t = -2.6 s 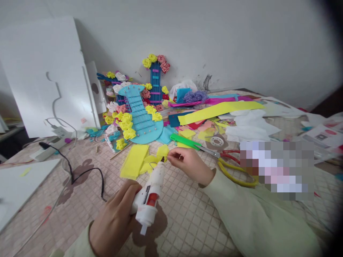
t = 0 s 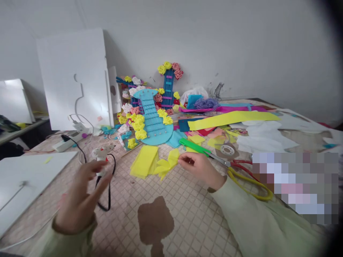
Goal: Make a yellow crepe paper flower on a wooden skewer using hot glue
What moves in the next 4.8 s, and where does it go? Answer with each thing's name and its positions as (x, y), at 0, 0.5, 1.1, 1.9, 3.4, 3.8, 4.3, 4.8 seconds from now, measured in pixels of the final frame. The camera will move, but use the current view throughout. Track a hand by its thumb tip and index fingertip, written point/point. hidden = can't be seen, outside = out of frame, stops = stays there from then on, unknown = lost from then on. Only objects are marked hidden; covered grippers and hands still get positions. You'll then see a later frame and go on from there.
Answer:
folded yellow crepe paper piece: (168, 163) (169, 163) (166, 167) (166, 167) (165, 167) (158, 162) (170, 172) (168, 185)
short wooden skewer: (179, 160) (178, 160) (173, 165) (170, 168) (171, 168) (192, 153) (174, 167) (172, 168)
left hand: (109, 175)/(106, 163) (177, 170)/(173, 167) (172, 173)/(170, 171) (171, 174)/(170, 168) (168, 169)/(167, 170) (163, 165)/(160, 166) (174, 178)/(175, 170) (170, 175)/(175, 171)
right hand: (181, 161)/(179, 165) (180, 163)/(179, 166) (177, 167)/(175, 167) (176, 169)/(179, 173) (173, 171)/(175, 172) (188, 156)/(188, 157) (179, 168)/(177, 169) (178, 169)/(175, 171)

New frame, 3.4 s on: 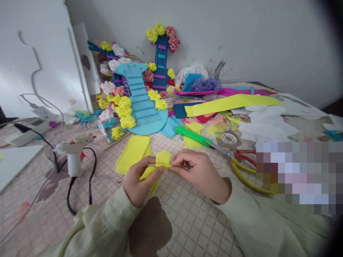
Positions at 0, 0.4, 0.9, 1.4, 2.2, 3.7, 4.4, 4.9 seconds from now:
folded yellow crepe paper piece: (159, 165) (150, 159) (166, 171) (164, 192) (161, 194) (164, 189) stops
short wooden skewer: (167, 166) (195, 147) (172, 166) (169, 167) (166, 172) (167, 168) stops
left hand: (163, 167)/(162, 168) (157, 163)/(152, 163) (172, 180)/(173, 168) (167, 180)/(174, 171) (169, 178)/(173, 171) (171, 177)/(173, 168) (169, 171)/(173, 169) (172, 174)/(174, 170)
right hand: (170, 170)/(173, 170) (190, 151)/(189, 151) (178, 166)/(175, 168) (178, 169)/(173, 171) (175, 172)/(167, 169) (173, 168)/(168, 161) (172, 170)/(166, 168) (173, 167)/(169, 168)

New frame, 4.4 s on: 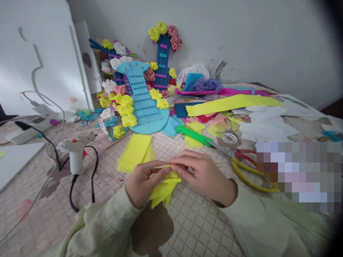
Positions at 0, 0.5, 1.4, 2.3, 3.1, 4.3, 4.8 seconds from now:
white hot glue gun: (76, 148) (76, 148) (76, 148) (76, 148) (76, 148) (76, 148) (52, 149)
folded yellow crepe paper piece: (166, 187) (165, 187) (165, 187) (166, 169) stops
short wooden skewer: (169, 166) (171, 165) (171, 167) (173, 165) (173, 163) (180, 158) (179, 159)
right hand: (174, 168)/(169, 166) (175, 165)/(171, 166) (175, 167)/(172, 172) (176, 168)/(176, 168) (177, 164)/(173, 166) (181, 158)/(178, 161) (181, 159)/(179, 164)

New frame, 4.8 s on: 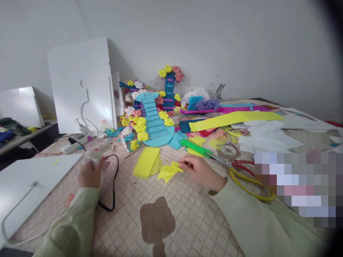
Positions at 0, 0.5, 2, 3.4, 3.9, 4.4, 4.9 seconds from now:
white hot glue gun: (95, 155) (137, 189) (161, 194) (140, 188) (110, 157) stops
folded yellow crepe paper piece: (169, 171) (170, 171) (174, 169) (170, 170) (170, 171) (171, 172) (175, 165)
left hand: (103, 161)/(98, 168) (141, 193)/(142, 184) (149, 201)/(154, 199) (142, 192)/(144, 183) (117, 160)/(115, 160) unknown

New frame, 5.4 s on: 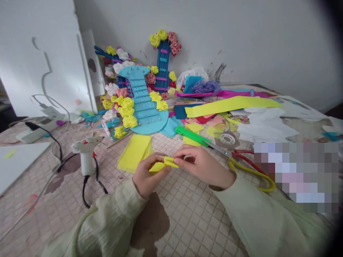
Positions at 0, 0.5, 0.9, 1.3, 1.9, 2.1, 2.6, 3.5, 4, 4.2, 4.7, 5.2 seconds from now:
folded yellow crepe paper piece: (165, 164) (164, 166) (164, 168) (162, 166) (163, 165) (163, 165) (162, 164) (163, 162) (153, 157) (163, 165) (163, 160) (160, 172)
short wooden skewer: (172, 158) (170, 161) (169, 164) (168, 161) (168, 160) (168, 160) (168, 160) (172, 157) (187, 147) (183, 153) (179, 161) (179, 162)
left hand: (170, 167)/(168, 165) (171, 168)/(172, 164) (171, 170)/(171, 166) (171, 168)/(170, 166) (170, 167)/(171, 164) (170, 167)/(170, 164) (169, 167)/(168, 164) (166, 163)/(167, 163) (154, 151)/(153, 151) (168, 163)/(164, 156) (166, 165)/(164, 160) (169, 177)/(169, 168)
right hand: (175, 161)/(171, 162) (175, 165)/(172, 164) (175, 169)/(173, 167) (172, 168)/(171, 165) (176, 162)/(170, 162) (175, 163)/(170, 162) (175, 162)/(170, 162) (175, 160)/(169, 158) (180, 152)/(178, 150) (175, 163)/(174, 155) (171, 168)/(169, 154) (172, 174)/(175, 170)

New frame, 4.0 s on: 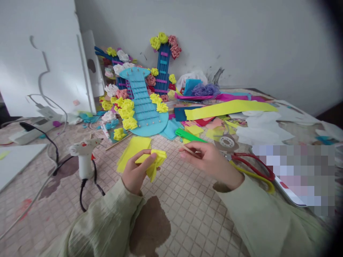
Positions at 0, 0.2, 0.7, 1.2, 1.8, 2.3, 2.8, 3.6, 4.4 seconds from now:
folded yellow crepe paper piece: (154, 161) (164, 168) (164, 164) (162, 176) (166, 173) (164, 172) (163, 173) stops
short wooden skewer: (189, 150) (185, 157) (181, 165) (182, 166) (179, 160) (180, 161) (178, 168) (173, 170) (168, 169)
left hand: (155, 155)/(154, 154) (170, 167)/(165, 159) (168, 169)/(165, 164) (171, 180)/(171, 172) (167, 181)/(169, 172) (166, 174)/(166, 169) (167, 174)/(167, 166) (168, 173)/(167, 171) (167, 172)/(169, 170)
right hand: (182, 155)/(179, 153) (177, 167)/(175, 158) (173, 172)/(170, 157) (174, 178)/(177, 174) (176, 170)/(171, 155) (173, 174)/(169, 161) (174, 175)/(176, 163) (172, 173)/(169, 160) (174, 170)/(167, 164)

